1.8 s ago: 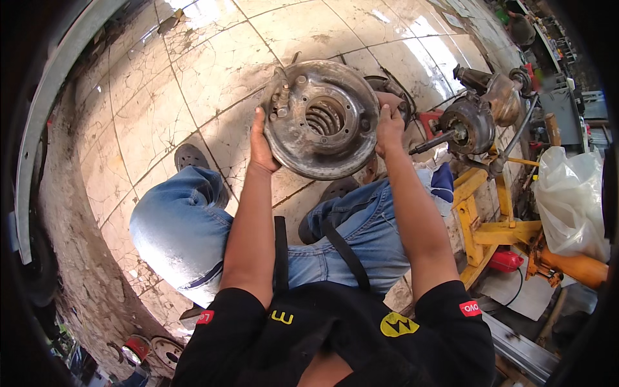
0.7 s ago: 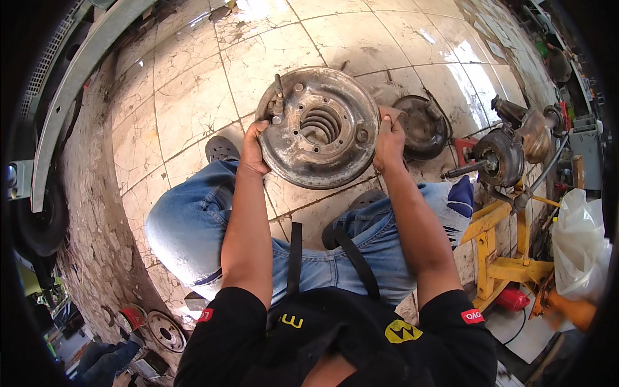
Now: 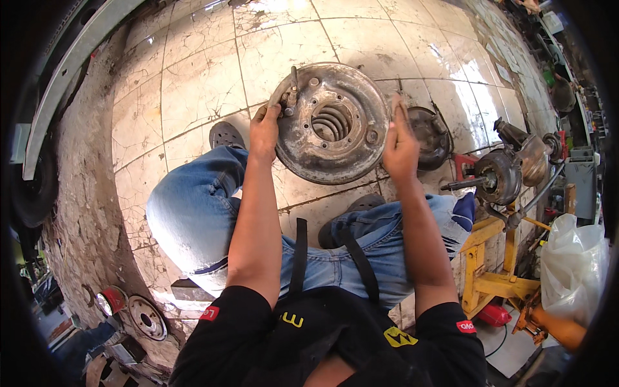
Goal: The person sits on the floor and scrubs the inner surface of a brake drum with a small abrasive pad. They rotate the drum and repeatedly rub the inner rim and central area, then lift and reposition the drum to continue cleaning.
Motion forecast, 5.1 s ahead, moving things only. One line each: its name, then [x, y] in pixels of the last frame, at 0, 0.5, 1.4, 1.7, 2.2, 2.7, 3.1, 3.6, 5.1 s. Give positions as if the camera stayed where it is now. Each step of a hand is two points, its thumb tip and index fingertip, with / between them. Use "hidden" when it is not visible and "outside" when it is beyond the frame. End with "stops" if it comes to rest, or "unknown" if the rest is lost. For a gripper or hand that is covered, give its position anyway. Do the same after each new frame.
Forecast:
small brown abrasive pad: [399, 106] [404, 111] [397, 111] [401, 107] [361, 94] [332, 90] [341, 90] [354, 98] [357, 95]
left hand: [275, 103]/[282, 106] [285, 102]/[287, 105] [281, 105]/[284, 106] [282, 111]/[296, 111] [295, 137]/[311, 126] [298, 139]/[314, 128] [301, 134]/[317, 126] [295, 112]/[313, 114] [298, 115]/[313, 114]
right hand: [394, 123]/[396, 101] [400, 118]/[399, 111] [392, 118]/[389, 114] [397, 114]/[399, 104] [351, 113]/[356, 93] [325, 107]/[333, 84] [324, 102]/[339, 81] [338, 112]/[363, 91] [346, 109]/[351, 91]

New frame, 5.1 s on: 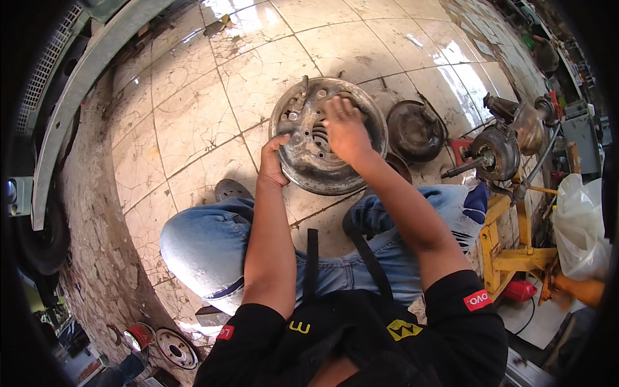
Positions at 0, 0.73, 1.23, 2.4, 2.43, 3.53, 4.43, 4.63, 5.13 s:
small brown abrasive pad: [339, 103] [331, 101] [336, 99] [340, 113] [341, 109] [338, 105] [317, 112] [315, 114] [321, 106]
right hand: [330, 119]/[332, 101] [325, 120]/[328, 101] [326, 119]/[329, 99] [334, 118]/[335, 112] [334, 114]/[335, 108] [331, 120]/[334, 101] [317, 117]/[334, 91] [312, 125]/[326, 95] [317, 116]/[333, 92]

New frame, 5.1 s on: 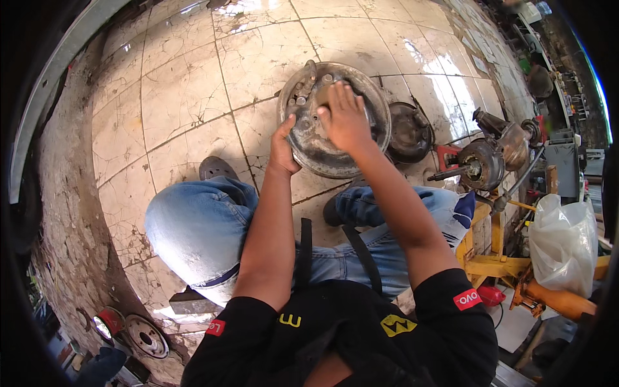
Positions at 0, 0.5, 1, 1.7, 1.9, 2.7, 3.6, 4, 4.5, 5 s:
small brown abrasive pad: [329, 95] [346, 93] [354, 101] [350, 103] [346, 99] [351, 93] [350, 92] [331, 96] [324, 100] [344, 99]
right hand: [324, 104]/[342, 83] [332, 105]/[351, 87] [347, 111]/[363, 93] [354, 113]/[357, 92] [344, 111]/[352, 90] [336, 97]/[353, 83] [331, 104]/[352, 85] [321, 112]/[339, 87] [319, 117]/[334, 89] [339, 113]/[356, 91]

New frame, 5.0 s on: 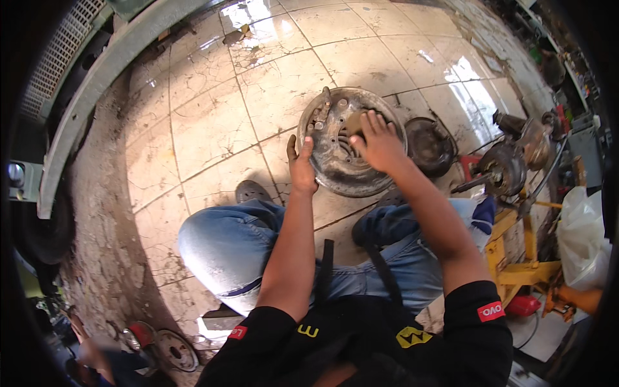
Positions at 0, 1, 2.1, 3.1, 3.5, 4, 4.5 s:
small brown abrasive pad: [358, 123] [339, 118] [343, 123] [341, 129] [350, 123] [355, 118] [350, 100]
left hand: [307, 138]/[305, 135] [297, 150]/[303, 148] [298, 129]/[310, 134] [297, 130]/[304, 137] [296, 129]/[296, 134] [298, 126]/[304, 131] [307, 126]/[306, 129]
right hand: [354, 137]/[369, 113] [320, 141]/[325, 120] [327, 144]/[335, 119] [329, 150]/[337, 123] [344, 133]/[356, 111] [347, 135]/[357, 109] [348, 113]/[349, 94]

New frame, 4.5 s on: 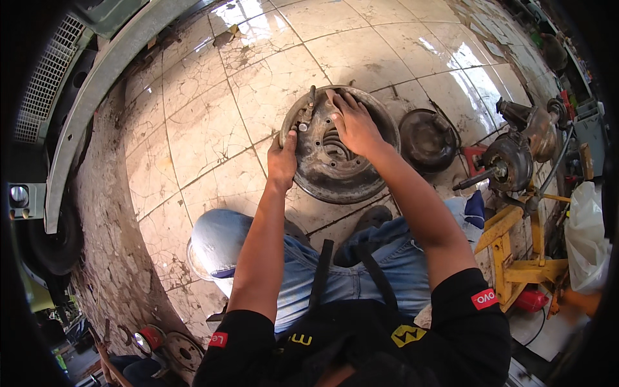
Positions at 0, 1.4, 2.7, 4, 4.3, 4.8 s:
small brown abrasive pad: [337, 98] [359, 123] [343, 114] [348, 123] [360, 127] [361, 115]
right hand: [334, 113]/[335, 92] [347, 137]/[356, 113] [323, 138]/[338, 108] [330, 137]/[350, 112] [336, 143]/[360, 116] [333, 129]/[355, 109]

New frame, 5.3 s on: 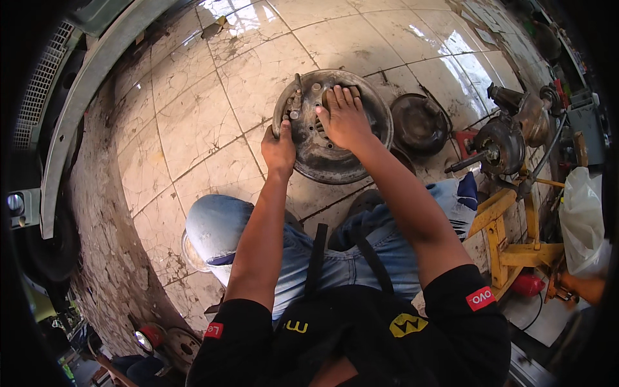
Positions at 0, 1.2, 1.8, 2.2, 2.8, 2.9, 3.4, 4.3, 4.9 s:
small brown abrasive pad: [333, 98] [335, 109] [334, 104] [331, 108] [335, 101] [333, 109] [336, 113] [347, 117] [351, 121]
right hand: [317, 115]/[330, 93] [334, 121]/[339, 98] [331, 119]/[335, 96] [328, 120]/[334, 97] [328, 116]/[337, 93] [330, 119]/[340, 97] [335, 122]/[343, 99] [345, 128]/[353, 105] [347, 129]/[361, 107]

